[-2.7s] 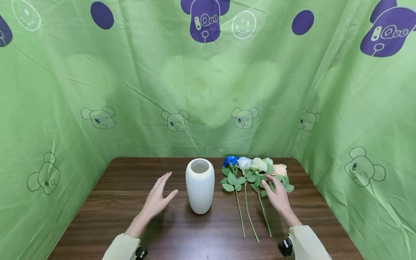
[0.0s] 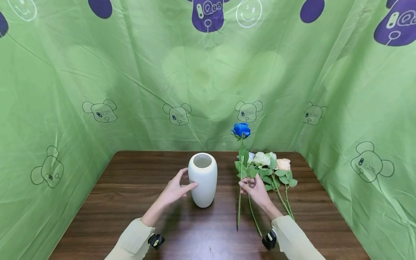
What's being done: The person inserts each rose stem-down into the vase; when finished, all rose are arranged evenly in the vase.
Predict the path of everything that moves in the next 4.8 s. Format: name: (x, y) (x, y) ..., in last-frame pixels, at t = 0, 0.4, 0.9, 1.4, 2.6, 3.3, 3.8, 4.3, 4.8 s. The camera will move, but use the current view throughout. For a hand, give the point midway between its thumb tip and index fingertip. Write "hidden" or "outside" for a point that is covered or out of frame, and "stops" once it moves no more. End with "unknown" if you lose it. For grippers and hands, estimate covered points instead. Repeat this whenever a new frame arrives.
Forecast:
blue rose: (241, 131) (259, 113) (288, 95) (279, 83) (191, 117) (186, 136) stops
right hand: (242, 182) (241, 167) (247, 139) (234, 130) (204, 160) (214, 157) (245, 161) (252, 184) (249, 192)

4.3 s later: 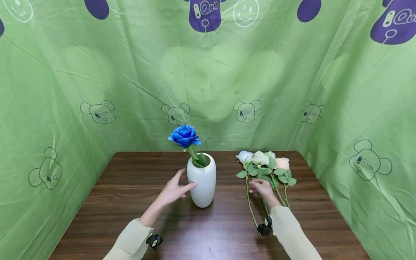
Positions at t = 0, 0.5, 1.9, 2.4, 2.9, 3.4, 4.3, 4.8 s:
pale blue-white rose: (244, 157) (245, 156) (246, 142) (254, 122) (275, 108) (297, 90) (196, 98) (207, 132)
right hand: (251, 184) (248, 192) (248, 182) (249, 169) (250, 152) (252, 132) (206, 156) (209, 162)

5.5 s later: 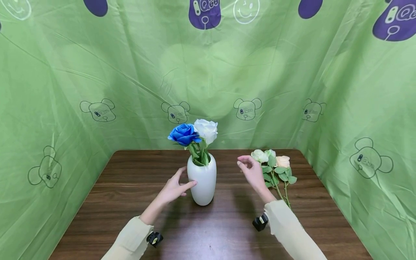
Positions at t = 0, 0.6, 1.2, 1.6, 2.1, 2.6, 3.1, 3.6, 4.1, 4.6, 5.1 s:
cream rose: (259, 156) (259, 156) (259, 156) (259, 156) (256, 149) (256, 131) (260, 111) (276, 96) (282, 85) (221, 93) (224, 115)
right hand: (238, 161) (264, 175) (262, 190) (261, 190) (258, 183) (254, 177) (247, 163) (245, 143) (238, 130) (209, 151) (211, 160)

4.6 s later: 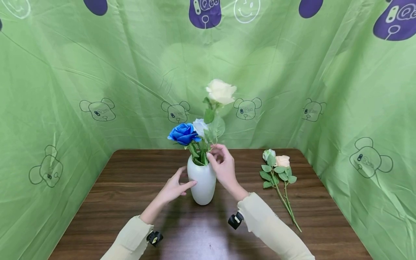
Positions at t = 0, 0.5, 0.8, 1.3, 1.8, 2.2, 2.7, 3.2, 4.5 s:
cream rose: (221, 92) (224, 115) (223, 115) (221, 114) (215, 128) (215, 130) (214, 138) (218, 141) (218, 141)
right hand: (209, 151) (211, 160) (219, 143) (211, 134) (209, 147) (205, 153) (206, 157) (231, 157) (278, 189)

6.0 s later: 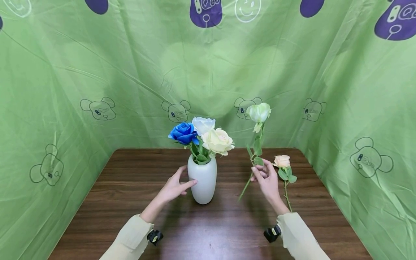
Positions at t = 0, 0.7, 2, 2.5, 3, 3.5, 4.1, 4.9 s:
light green rose: (259, 113) (296, 95) (170, 97) (161, 124) (151, 185) (165, 195) (167, 173) (179, 154)
right hand: (256, 166) (258, 140) (201, 151) (200, 161) (202, 161) (190, 171) (188, 163) (195, 158)

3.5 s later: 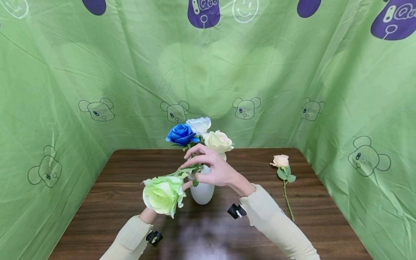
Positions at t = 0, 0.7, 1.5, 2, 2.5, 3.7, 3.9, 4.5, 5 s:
light green rose: (164, 195) (166, 173) (178, 154) stops
right hand: (188, 171) (186, 163) (193, 158) (200, 157) (235, 154) (290, 180) (289, 185) (284, 192) (280, 193)

